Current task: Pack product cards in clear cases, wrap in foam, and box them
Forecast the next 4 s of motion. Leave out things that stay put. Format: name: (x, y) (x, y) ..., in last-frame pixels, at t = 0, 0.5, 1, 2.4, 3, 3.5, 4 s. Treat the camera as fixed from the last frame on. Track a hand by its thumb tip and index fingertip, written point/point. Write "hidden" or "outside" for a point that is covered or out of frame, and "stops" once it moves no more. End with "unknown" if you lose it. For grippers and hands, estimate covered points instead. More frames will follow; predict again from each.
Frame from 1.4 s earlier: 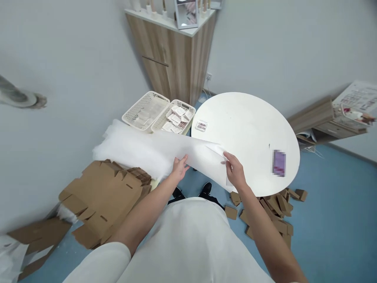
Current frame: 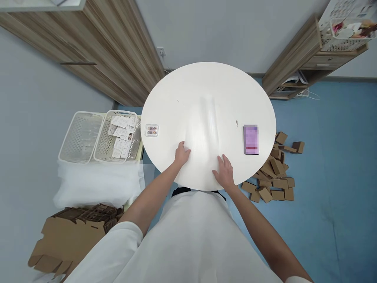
white foam sheet: (202, 141) (202, 140) (202, 140) (202, 140) (202, 140) (202, 140) (208, 147)
clear case with product card: (152, 130) (152, 130) (152, 130) (186, 147) (203, 159) (205, 162) (205, 162)
left hand: (189, 150)/(183, 141) (194, 168)/(194, 153) (192, 168)/(188, 152) (176, 160)/(177, 147) (197, 175)/(198, 162) (195, 185)/(197, 175) (188, 177)/(191, 178)
right hand: (214, 170)/(217, 157) (213, 164)/(215, 152) (209, 161)/(214, 147) (184, 160)/(186, 149) (209, 177)/(208, 165) (208, 178)/(207, 179) (206, 191)/(208, 181)

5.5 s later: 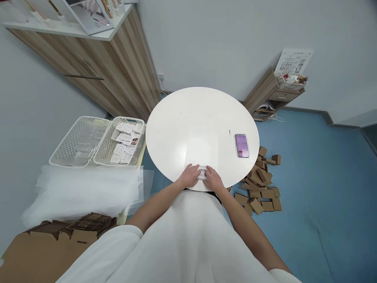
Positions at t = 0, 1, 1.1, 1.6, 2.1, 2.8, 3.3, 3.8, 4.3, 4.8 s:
white foam sheet: (201, 159) (200, 162) (200, 163) (198, 168) (196, 170) (196, 163) (198, 164) (198, 167) (195, 164) (197, 162)
left hand: (198, 180)/(200, 174) (189, 163)/(188, 164) (189, 163)/(187, 165) (195, 174)/(201, 166) (195, 177)/(199, 171) (184, 163)/(183, 163) (194, 171)/(199, 162) (196, 168)/(196, 167) (184, 158)/(182, 160) (198, 178)/(201, 164)
right hand: (205, 180)/(204, 175) (210, 165)/(207, 163) (212, 165)/(210, 164) (204, 174)/(203, 168) (203, 179)/(202, 173) (212, 162)/(213, 160) (203, 173)/(201, 164) (204, 168)/(203, 167) (211, 159)/(210, 156) (206, 169)/(216, 162)

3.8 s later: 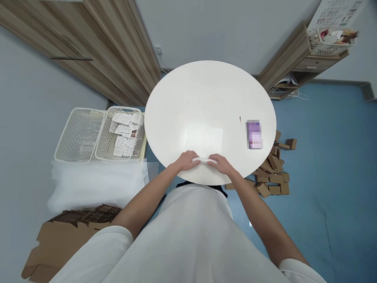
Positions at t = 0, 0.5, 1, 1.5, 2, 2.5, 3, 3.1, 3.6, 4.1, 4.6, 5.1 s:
white foam sheet: (204, 153) (202, 149) (204, 148) (206, 149) (207, 150) (205, 149) (206, 149) (206, 148) (211, 145) (211, 146) (211, 146) (213, 160)
left hand: (200, 163)/(200, 161) (187, 151)/(185, 153) (203, 172)/(206, 157) (204, 176)/(208, 160) (207, 178)/(213, 162) (199, 167)/(191, 156) (197, 158)/(195, 157) (198, 158)/(197, 159) (211, 162)/(212, 162) (211, 163)/(212, 157) (211, 163)/(212, 155) (214, 176)/(213, 163)
right hand: (209, 163)/(208, 161) (217, 151)/(216, 148) (212, 163)/(223, 154) (218, 157)/(219, 156) (215, 161)/(213, 155) (214, 164)/(212, 154) (213, 164)/(211, 154) (213, 164)/(211, 154) (214, 162)/(211, 153) (215, 156)/(212, 154) (215, 166)/(209, 154) (218, 174)/(213, 164)

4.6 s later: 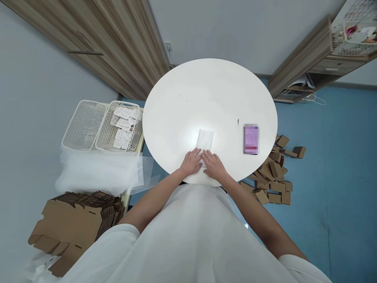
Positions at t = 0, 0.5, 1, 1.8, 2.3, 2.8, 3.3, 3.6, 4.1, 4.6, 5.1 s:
white foam sheet: (204, 147) (205, 161) (205, 153) (204, 153) (205, 152) (201, 151) (172, 133) (159, 127) (154, 122) stops
left hand: (202, 164)/(205, 156) (203, 177)/(204, 165) (201, 160)/(201, 154) (198, 157)/(196, 152) (198, 155)/(191, 147) (194, 153)/(188, 145) (166, 144)/(166, 136) (155, 137)/(156, 130) (150, 132)/(151, 124) (149, 136)/(146, 126) (152, 157)/(153, 150)
right hand: (206, 168)/(201, 155) (208, 176)/(204, 165) (209, 159)/(207, 158) (211, 157)/(211, 152) (213, 159)/(216, 150) (208, 154)/(208, 151) (176, 142)/(177, 135) (161, 136)/(165, 128) (153, 130)/(159, 122) (157, 139)/(165, 126) (168, 155)/(171, 143)

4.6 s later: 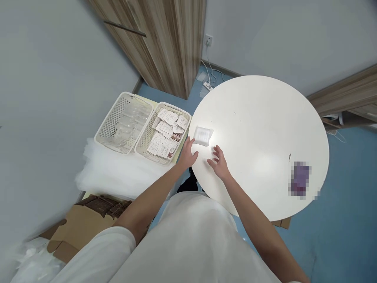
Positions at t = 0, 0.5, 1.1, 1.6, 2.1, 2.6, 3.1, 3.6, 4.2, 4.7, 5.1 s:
brown cardboard box blank: (80, 226) (80, 226) (80, 226) (80, 226) (109, 227) (109, 225) (104, 228) (104, 230) (98, 239) (103, 237) (105, 237)
left hand: (197, 152)/(195, 140) (203, 180)/(202, 171) (177, 217)/(175, 206) (122, 266)/(115, 256) (123, 263)/(119, 255) (126, 260)/(122, 251) (119, 260)/(124, 254) (113, 267)/(119, 260) outside/(115, 272) outside/(108, 280) outside
right hand: (209, 160)/(216, 146) (223, 183)/(224, 169) (191, 206)/(188, 199) (141, 237)/(134, 224) (134, 230)/(125, 217) (132, 220)/(127, 217) (125, 227)/(119, 221) (138, 258)/(133, 247) (113, 256)/(112, 234) (132, 237)/(124, 221) (130, 242)/(124, 224)

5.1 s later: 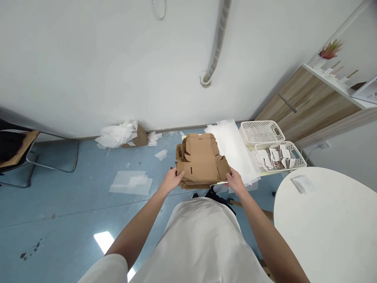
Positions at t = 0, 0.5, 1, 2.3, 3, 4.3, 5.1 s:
brown cardboard box blank: (202, 159) (228, 156) (307, 209) (344, 272) (333, 267) (331, 263) (323, 258)
left hand: (184, 171)/(183, 168) (207, 173)/(207, 168) (272, 209)/(275, 198) (301, 273)/(310, 266) (293, 260)/(305, 261) (293, 255)/(325, 252) (293, 235)/(292, 227)
right hand: (227, 175)/(226, 165) (247, 187)/(252, 174) (314, 260)/(327, 250) outside outside outside/(341, 279) outside/(334, 275)

